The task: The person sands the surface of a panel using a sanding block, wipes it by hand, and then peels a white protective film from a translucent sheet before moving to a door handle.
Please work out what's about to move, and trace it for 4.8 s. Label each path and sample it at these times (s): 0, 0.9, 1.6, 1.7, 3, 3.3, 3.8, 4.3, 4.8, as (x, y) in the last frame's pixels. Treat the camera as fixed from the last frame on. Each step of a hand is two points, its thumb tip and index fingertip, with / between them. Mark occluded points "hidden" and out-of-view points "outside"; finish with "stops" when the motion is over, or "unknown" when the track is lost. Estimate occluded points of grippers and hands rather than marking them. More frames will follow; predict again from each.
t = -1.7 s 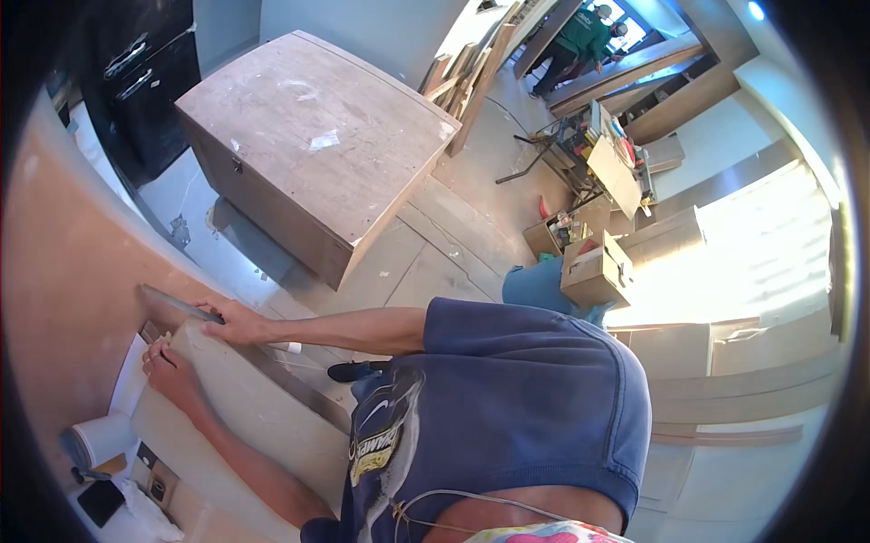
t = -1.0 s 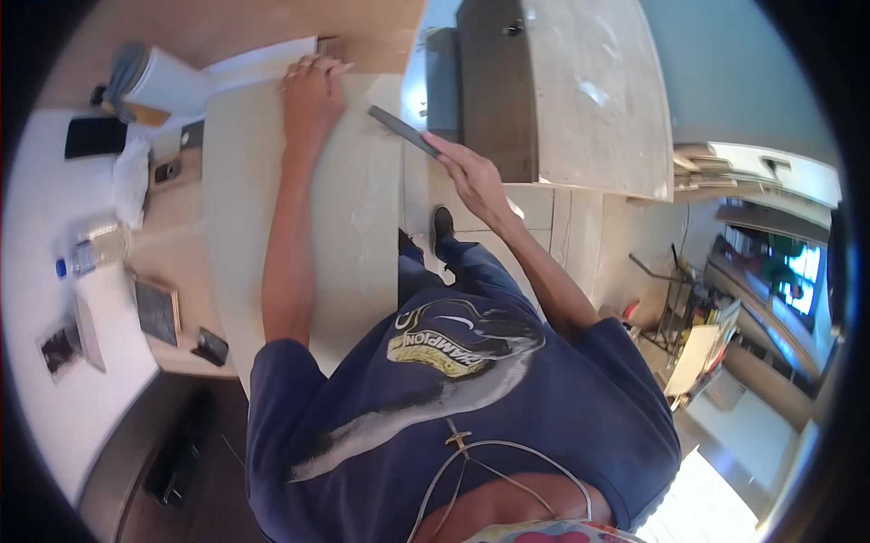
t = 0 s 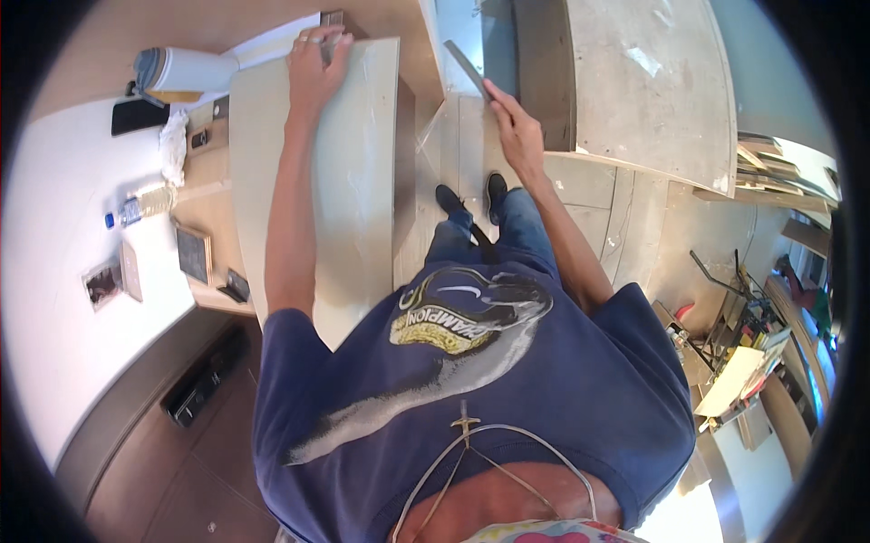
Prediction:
long metal file with pale handle: (474, 77) (502, 113) (491, 240) (472, 266) (205, 215) (197, 206) (210, 231) stops
large dark wooden sanding block: (193, 252) (193, 252) (193, 252) (193, 252) (196, 248) (195, 241) (173, 301) (414, 369) (409, 317)
left hand: (349, 41)/(341, 28) (386, 259)/(354, 240) (391, 350)/(361, 346) (384, 370)/(354, 370) (202, 263)/(190, 264) (200, 254)/(184, 251) (195, 298)/(166, 305) (292, 327)/(282, 299) (285, 177)/(266, 157)
right hand: (494, 102)/(489, 82) (528, 129)/(515, 112) (509, 265)/(502, 248) (494, 289)/(487, 272) (208, 234)/(197, 204) (208, 239)/(197, 215) (173, 315)/(169, 254) (378, 373)/(428, 347) (382, 321)/(411, 293)

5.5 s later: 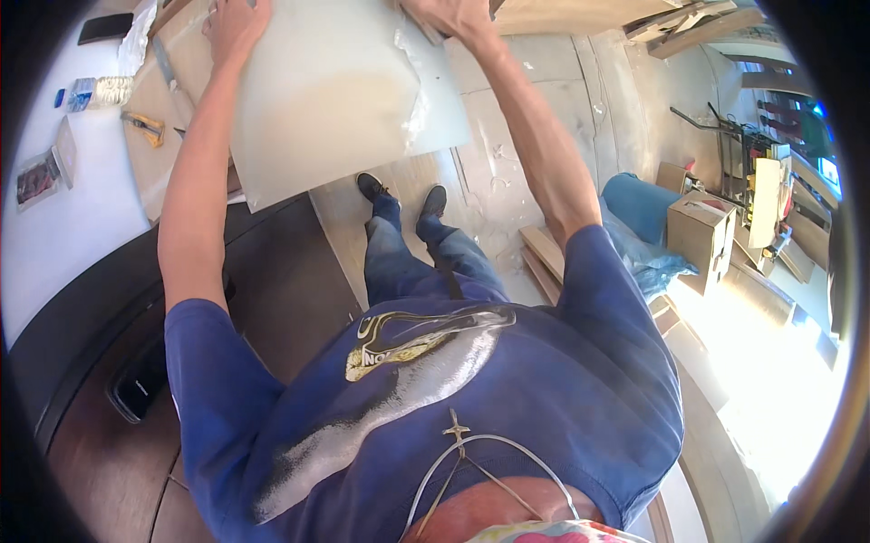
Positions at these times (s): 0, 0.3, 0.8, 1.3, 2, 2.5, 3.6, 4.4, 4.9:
large dark wooden sanding block: (430, 22) (450, 107) (449, 94) (437, 67) (423, 8) outside (437, 63) (564, 174) (451, 5)
left hand: outside outside outside outside (255, 1)/outside outside (257, 4)/outside outside outside
right hand: (393, 0)/outside (419, 112)/(436, 58) (419, 103)/(438, 49) (406, 79)/(426, 28) (388, 21)/outside (384, 11)/outside (403, 75)/(423, 27) (554, 154)/(590, 130) (413, 25)/outside

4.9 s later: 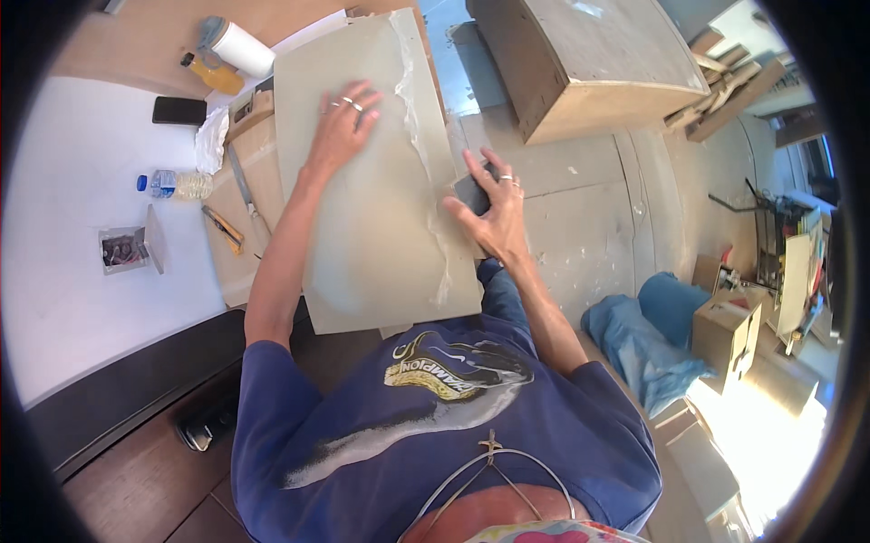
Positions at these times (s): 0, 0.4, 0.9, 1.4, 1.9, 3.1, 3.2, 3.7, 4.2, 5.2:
large dark wooden sanding block: (474, 194) (424, 60) (423, 105) (420, 77) (417, 60) (405, 22) (415, 52) (417, 55) (409, 24) (406, 43)
left hand: (376, 115)/(379, 96) (342, 100)/(331, 81) (336, 108)/(327, 87) stops
right hand: (446, 207)/(468, 157) (400, 71)/(413, 39) (399, 120)/(408, 79) (396, 90)/(410, 54) (393, 70)/(409, 40) (385, 35)/(403, 10) (389, 53)/(407, 25) (389, 55)/(410, 29) (386, 34)/(406, 10) (384, 57)/(399, 29)

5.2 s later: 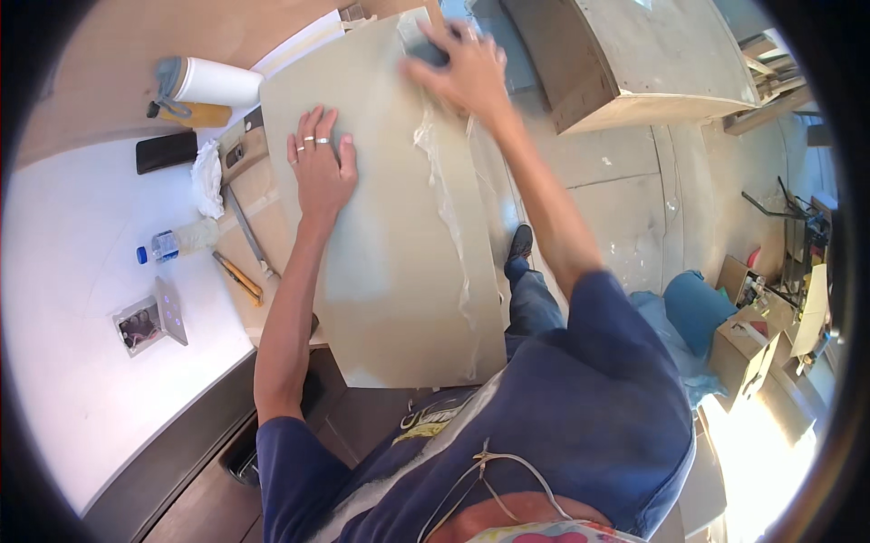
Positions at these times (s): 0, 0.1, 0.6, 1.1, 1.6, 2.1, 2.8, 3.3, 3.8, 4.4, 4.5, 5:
large dark wooden sanding block: (432, 52) (458, 126) (448, 108) (467, 187) (473, 179) (569, 394) (572, 361) (371, 320) (256, 279) (249, 294) stops
small folded dark sandpaper: hidden hidden hidden (308, 323) (308, 323) (308, 323) (308, 323) (308, 323) (303, 312) (364, 367) (429, 369) (520, 343)
right hand: (404, 74)/(422, 30) (422, 132)/(442, 80) (421, 134)/(439, 78) (438, 183)/(465, 122) (448, 209)/(480, 146) (552, 393)/(581, 372) (559, 361)/(590, 332) (354, 346)/(334, 294) (296, 305)/(305, 290) (376, 352)/(387, 321) (438, 334)/(447, 300) (529, 330)/(534, 297)

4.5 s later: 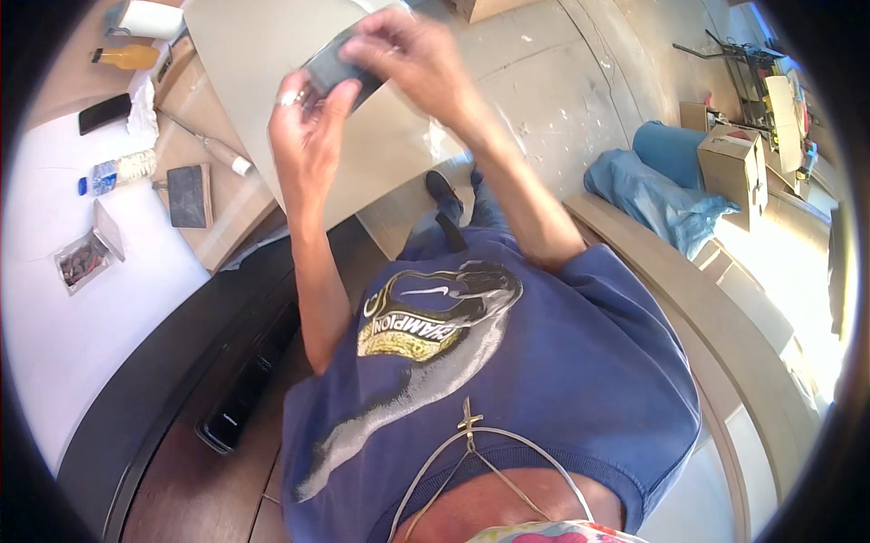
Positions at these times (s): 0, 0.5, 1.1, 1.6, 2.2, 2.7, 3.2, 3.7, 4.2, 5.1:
small folded dark sandpaper: (345, 68) (471, 103) (450, 111) (416, 51) (453, 79) (481, 103) (404, 38) (407, 54) outside outside
left hand: (348, 83)/(336, 66) (265, 2)/outside (244, 19)/(231, 18) (252, 11)/(236, 9) (294, 13)/outside (405, 12)/(409, 1) outside outside outside outside
right hand: (352, 53)/(352, 25) (474, 89)/(468, 69) (452, 112)/(446, 97) (416, 50)/(412, 39) outside (478, 88)/(467, 74) (401, 47)/(403, 38) (396, 42)/(402, 34) outside outside

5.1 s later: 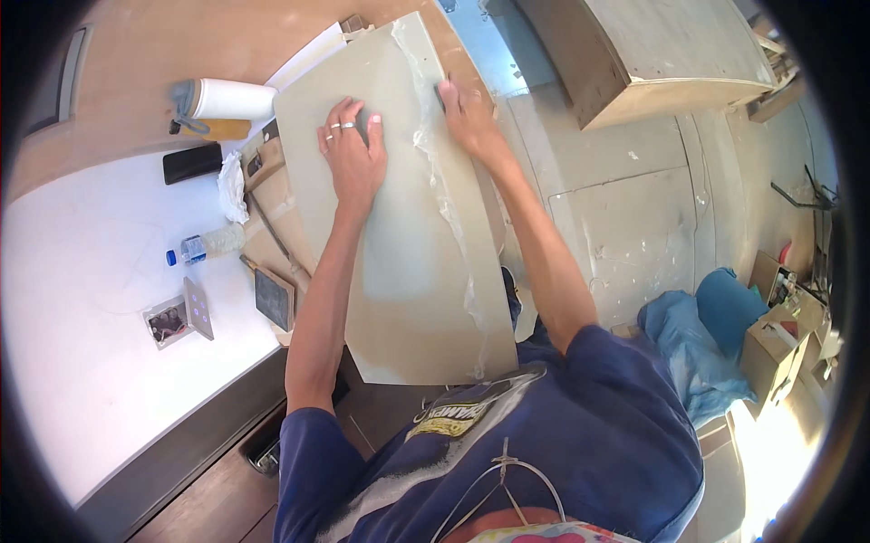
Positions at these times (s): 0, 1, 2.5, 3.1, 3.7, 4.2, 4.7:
small folded dark sandpaper: (443, 95) (427, 40) (423, 43) (458, 16) (533, 128) (589, 246) (490, 196)
left hand: (376, 119)/(361, 105) (377, 117)/(363, 104) (374, 118)/(362, 102) (375, 113)/(365, 98) (387, 114)/(370, 93) (468, 145)/(481, 114) (365, 64)/(351, 51)
right hand: (442, 82)/(442, 74) (428, 24)/(423, 33) (429, 25)/(425, 28) outside (529, 113)/(528, 106) (580, 253)/(587, 249) (496, 211)/(488, 183)

